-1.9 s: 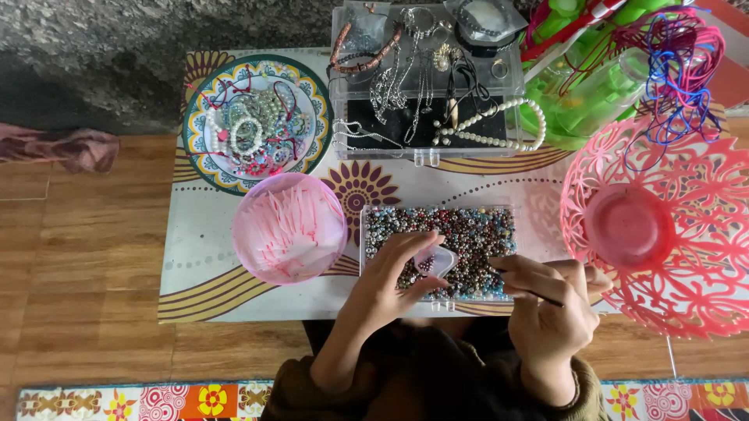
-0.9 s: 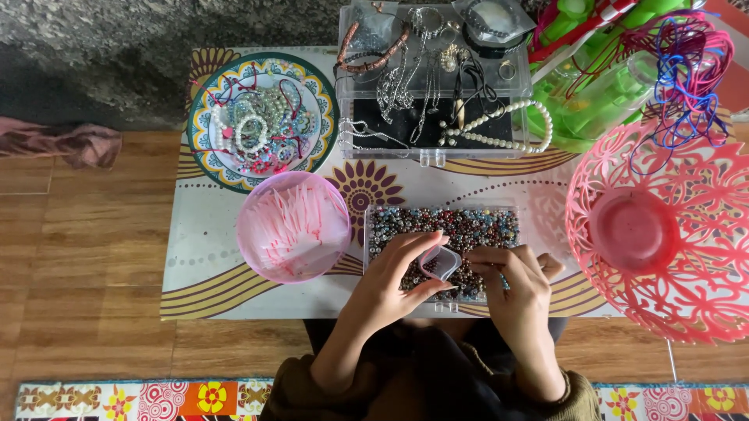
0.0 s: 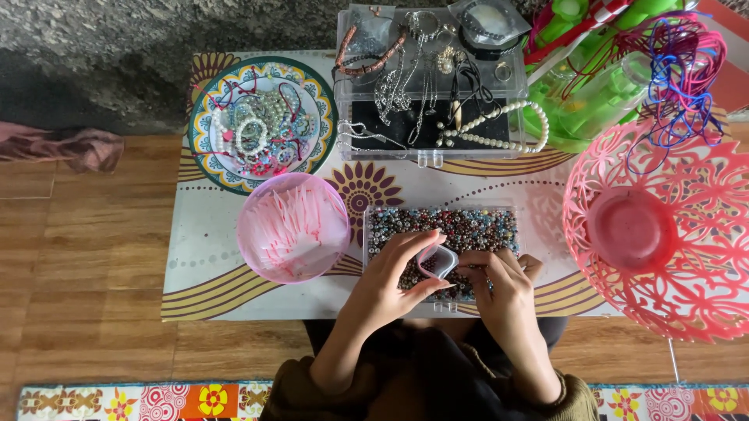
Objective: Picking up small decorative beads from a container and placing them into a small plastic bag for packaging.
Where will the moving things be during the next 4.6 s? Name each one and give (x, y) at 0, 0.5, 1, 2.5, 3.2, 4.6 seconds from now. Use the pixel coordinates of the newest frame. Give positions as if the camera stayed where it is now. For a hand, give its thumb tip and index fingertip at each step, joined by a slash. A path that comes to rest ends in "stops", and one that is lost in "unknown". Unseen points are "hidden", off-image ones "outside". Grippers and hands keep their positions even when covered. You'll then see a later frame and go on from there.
right hand: (471, 263)/(460, 268) (498, 267)/(484, 282) (467, 257)/(462, 260) (507, 254)/(501, 256) (466, 269)/(463, 272) (462, 264)/(458, 257)

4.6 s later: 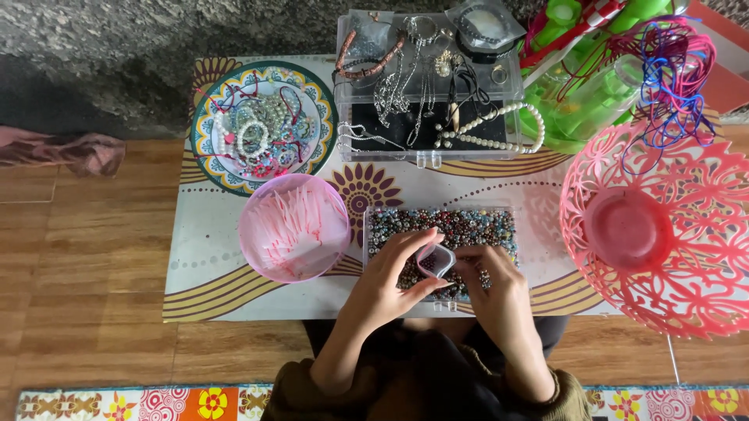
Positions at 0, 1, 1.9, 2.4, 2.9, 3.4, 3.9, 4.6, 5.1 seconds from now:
right hand: (462, 264)/(457, 256) (489, 264)/(481, 256) (505, 272)/(489, 276) (468, 265)/(460, 257) (509, 268)/(492, 274) (463, 268)/(456, 268) (501, 254)/(485, 264) (465, 269)/(456, 271) (501, 253)/(489, 260)

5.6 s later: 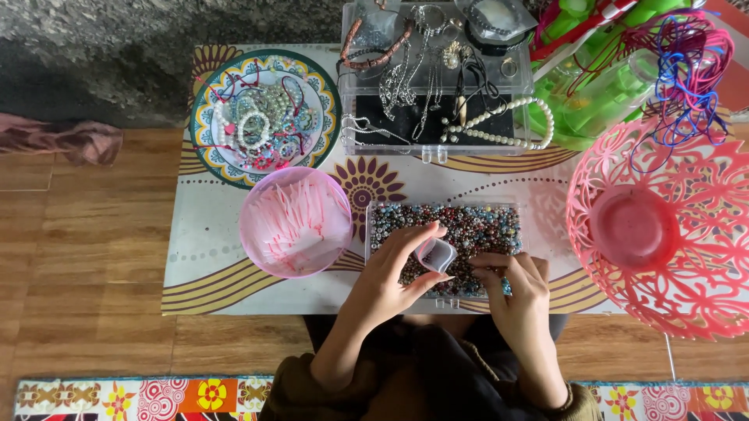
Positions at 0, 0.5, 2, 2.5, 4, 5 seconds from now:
right hand: (483, 265)/(476, 265) (478, 266)/(469, 273) (474, 263)/(466, 266) (472, 262)/(463, 268) (501, 256)/(486, 252) (513, 258)/(496, 264)

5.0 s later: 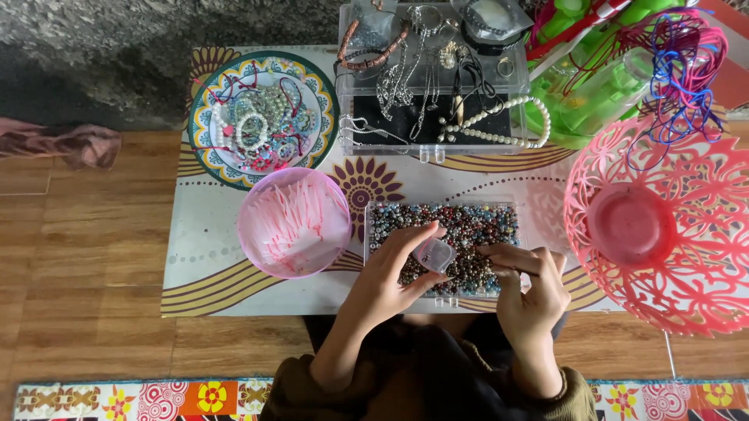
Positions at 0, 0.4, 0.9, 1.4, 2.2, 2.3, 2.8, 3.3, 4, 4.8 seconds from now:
right hand: (512, 256)/(495, 262) (505, 253)/(495, 262) (476, 262)/(469, 261) (486, 259)/(474, 261) (485, 258)/(473, 256) (485, 259)/(473, 259) (513, 259)/(502, 270) (475, 249)/(477, 250) (492, 264)/(493, 263) (466, 236)/(467, 236)

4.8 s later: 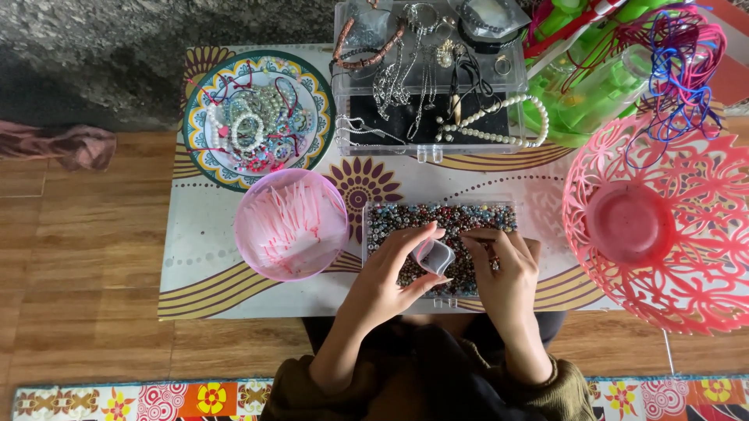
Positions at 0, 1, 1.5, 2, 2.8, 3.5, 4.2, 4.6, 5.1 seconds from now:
left hand: (442, 277)/(434, 224) (443, 278)/(432, 226) (443, 278)/(435, 224) (442, 276)/(434, 223) (441, 276)/(433, 223) (442, 276)/(434, 224) (442, 275)/(431, 224) (444, 270)/(428, 214) (415, 249)/(445, 197)
right hand: (465, 236)/(466, 236) (508, 247)/(494, 260) (468, 250)/(465, 252) (466, 251)/(462, 251) (464, 250)/(459, 253) (460, 252)/(459, 257) (473, 252)/(470, 256) (497, 252)/(495, 248) (448, 282)/(446, 259)

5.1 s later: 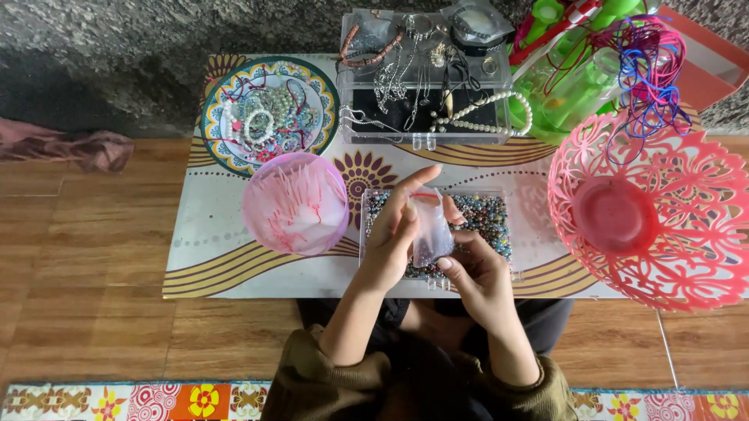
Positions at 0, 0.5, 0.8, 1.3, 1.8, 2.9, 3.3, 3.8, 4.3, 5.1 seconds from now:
small clear zip bag with red seal: (429, 229) (443, 221) (456, 231) (458, 288) (442, 298) (430, 257) (422, 245) (421, 245) (417, 234) (421, 242)
left hand: (408, 211)/(437, 169) (433, 249)/(426, 235) (431, 255)/(439, 242) (438, 268)/(448, 258) (439, 286)/(442, 281) (392, 253)/(472, 225) (384, 236)/(449, 205) (432, 264)/(427, 222) (433, 256)/(420, 210) (437, 268)/(423, 214)
right hand: (442, 263)/(440, 242) (458, 251)/(470, 233) (455, 253)/(455, 249) (458, 267)/(456, 261) (454, 271)/(455, 260) (431, 256)/(433, 249) (436, 252)/(429, 252) (451, 252)/(450, 255) (457, 247)/(459, 238) (443, 270)/(440, 263)

